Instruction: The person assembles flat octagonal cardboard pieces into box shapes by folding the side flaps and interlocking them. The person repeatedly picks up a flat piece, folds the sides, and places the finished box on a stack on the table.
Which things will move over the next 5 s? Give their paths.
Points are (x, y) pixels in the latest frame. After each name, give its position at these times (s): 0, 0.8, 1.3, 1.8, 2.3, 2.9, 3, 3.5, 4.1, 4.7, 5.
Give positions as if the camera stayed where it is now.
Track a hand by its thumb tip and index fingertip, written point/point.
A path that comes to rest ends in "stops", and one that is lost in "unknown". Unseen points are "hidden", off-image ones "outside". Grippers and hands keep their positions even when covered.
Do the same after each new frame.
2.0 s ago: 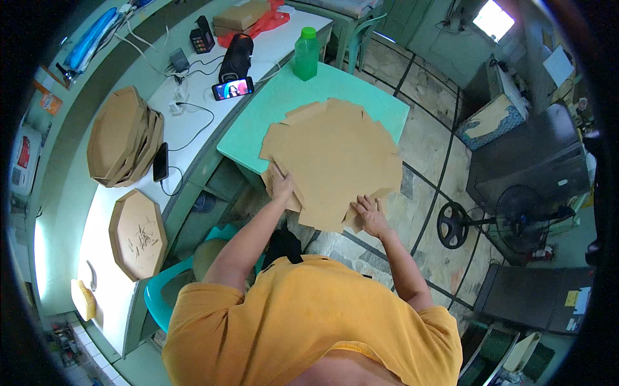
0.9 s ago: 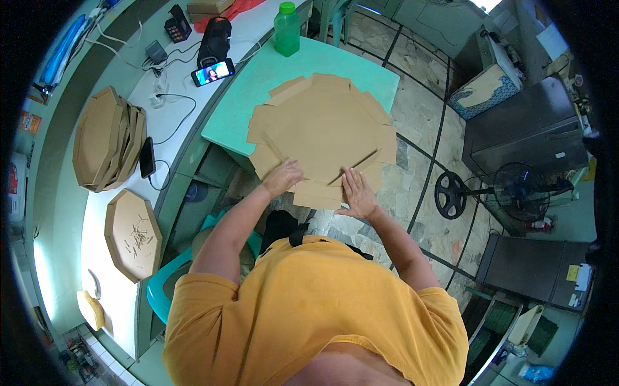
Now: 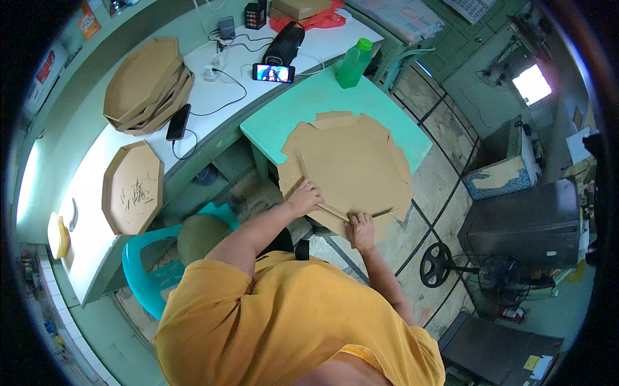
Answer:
octagonal brown cardboard box blank: (349, 171) (356, 159) (390, 176) (376, 177) (365, 178) (356, 175) stops
left hand: (318, 210)/(321, 202) (310, 195)/(309, 189) (320, 184)/(319, 177) (306, 173)/(311, 165) (143, 177)/(136, 172) (313, 206)/(320, 200) (311, 209)/(316, 203) (314, 205)/(313, 202) (305, 222)/(316, 202) (318, 205)/(322, 195) (315, 209)/(318, 201)
right hand: (347, 223)/(350, 215) (371, 210)/(394, 196) (422, 228)/(426, 220) (408, 219)/(406, 215) (386, 216)/(382, 213) (368, 231)/(368, 222) (364, 230)/(363, 222) (353, 222)/(355, 217) (340, 238)/(354, 218) (350, 212)/(352, 210) (341, 224)/(345, 218)

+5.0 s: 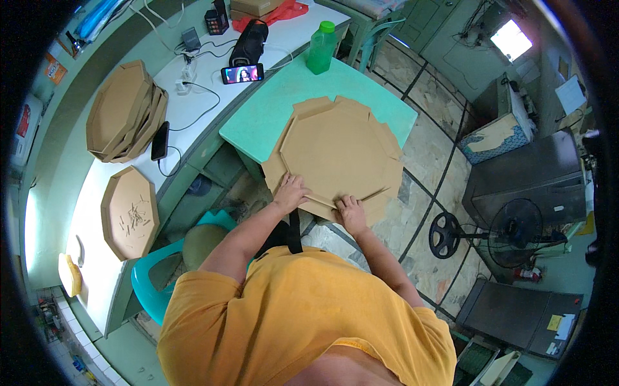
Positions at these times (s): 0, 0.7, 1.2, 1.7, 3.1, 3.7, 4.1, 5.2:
octagonal brown cardboard box blank: (339, 157) (328, 138) (361, 145) (355, 158) (335, 162) (333, 159) (335, 154) (342, 138)
left hand: (307, 200)/(309, 192) (303, 188)/(303, 188) (295, 172)/(294, 164) (281, 158)/(286, 154) (295, 197)/(297, 192) (301, 198)/(304, 191) (303, 201)/(305, 185) (307, 193)/(301, 190)
right hand: (335, 210)/(338, 204) (313, 212)/(315, 200) (416, 186)/(411, 180) (396, 192)/(393, 188) (351, 207)/(349, 201) (336, 220)/(345, 196) (340, 211)/(349, 197) (328, 202)/(330, 196)

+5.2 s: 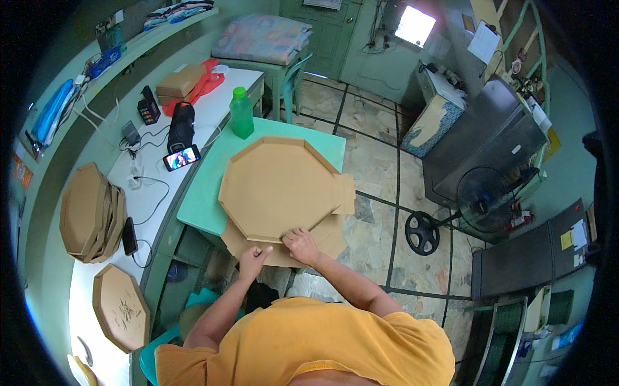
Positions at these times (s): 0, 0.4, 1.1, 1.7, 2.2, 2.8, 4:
octagonal brown cardboard box blank: (280, 189) (268, 182) (294, 207) (283, 213) (288, 203) (278, 214) (279, 210)
left hand: (268, 248)/(263, 248) (242, 235)/(240, 227) (250, 234)/(247, 228) (228, 235)/(232, 230) (127, 294)/(122, 293) (260, 255)/(261, 251) (265, 252)/(261, 247)
right hand: (289, 250)/(288, 244) (333, 197)/(351, 174) (349, 214)/(348, 209) (331, 217)/(329, 215) (325, 226)/(319, 224) (308, 249)/(306, 244) (302, 248)/(309, 244)

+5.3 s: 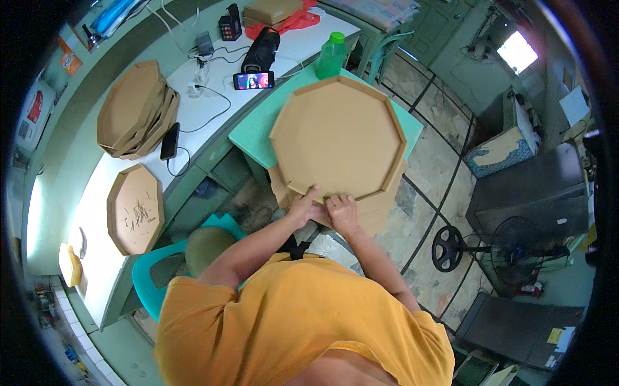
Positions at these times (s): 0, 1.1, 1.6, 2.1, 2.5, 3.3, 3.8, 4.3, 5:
octagonal brown cardboard box blank: (338, 138) (353, 169) (322, 162) (213, 137) (116, 98) (124, 96) stops
octagonal brown cardboard box blank: (372, 207) (372, 207) (372, 207) (372, 207) (372, 207) (339, 168) (374, 156) (451, 102) (397, 145)
left hand: (317, 188)/(318, 191) (278, 161)/(287, 162) (175, 177)/(178, 186) (159, 173)/(170, 171) (110, 135)/(121, 138) (291, 148)/(288, 148) (309, 128)/(310, 130) (346, 92)/(330, 71) (331, 144)/(333, 140)
right hand: (328, 208)/(331, 204) (411, 199)/(405, 194) (379, 178)/(374, 174) (288, 132)/(278, 129) (311, 138)/(304, 138) (388, 196)/(387, 197) (423, 180)/(422, 177) (464, 163)/(501, 167) (452, 185)/(462, 179)

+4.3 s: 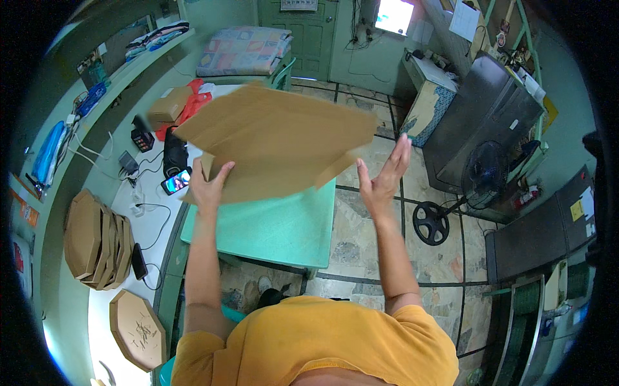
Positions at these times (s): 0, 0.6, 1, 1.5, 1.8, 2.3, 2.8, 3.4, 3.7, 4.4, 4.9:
octagonal brown cardboard box blank: (271, 142) (296, 182) (280, 201) (271, 229) (274, 226) (275, 223) (274, 224) (270, 217) (267, 220) (250, 215) (283, 207)
left hand: (234, 165)/(215, 155) (252, 209)/(255, 203) (258, 228)/(246, 222) (249, 274)/(240, 254) (264, 273)/(266, 265) (272, 265)/(270, 262) (272, 276)/(272, 264) (276, 261)/(272, 255) (277, 266)/(274, 260) (260, 261)/(261, 259) (253, 250)/(251, 244)
right hand: (360, 160)/(394, 138) (375, 180)/(383, 168) (328, 185)/(345, 164) (326, 259)/(315, 253) (318, 257)/(315, 253) (311, 254)/(306, 248) (316, 273)/(308, 250) (304, 250)/(307, 246) (305, 261)/(305, 254) (280, 265)/(277, 251) (343, 213)/(342, 207)

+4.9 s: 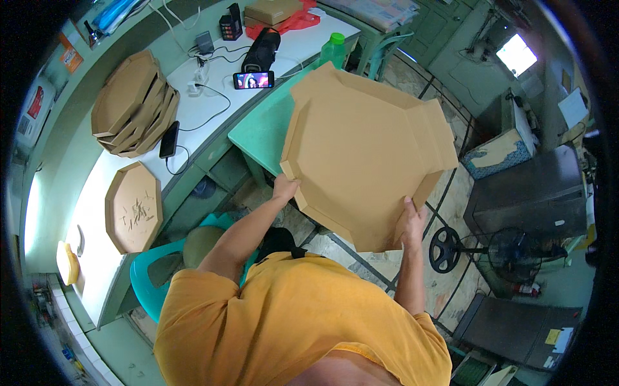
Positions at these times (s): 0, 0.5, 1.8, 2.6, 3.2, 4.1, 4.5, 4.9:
octagonal brown cardboard box blank: (366, 159) (351, 171) (340, 172) (340, 167) (342, 160) (355, 151) (347, 131) (370, 129)
left hand: (298, 181)/(298, 175) (281, 173)/(286, 171) (300, 208)/(303, 204) (297, 207)/(309, 198) (309, 195)/(305, 193) (310, 199)/(305, 187) (304, 178)/(306, 174) (298, 157)/(294, 145)
right hand: (409, 197)/(409, 191) (390, 200)/(387, 197) (356, 217)/(355, 211) (341, 235)/(348, 207) (341, 204)/(346, 203) (338, 206)/(340, 202) (330, 200)/(338, 191) (415, 195)/(414, 187)

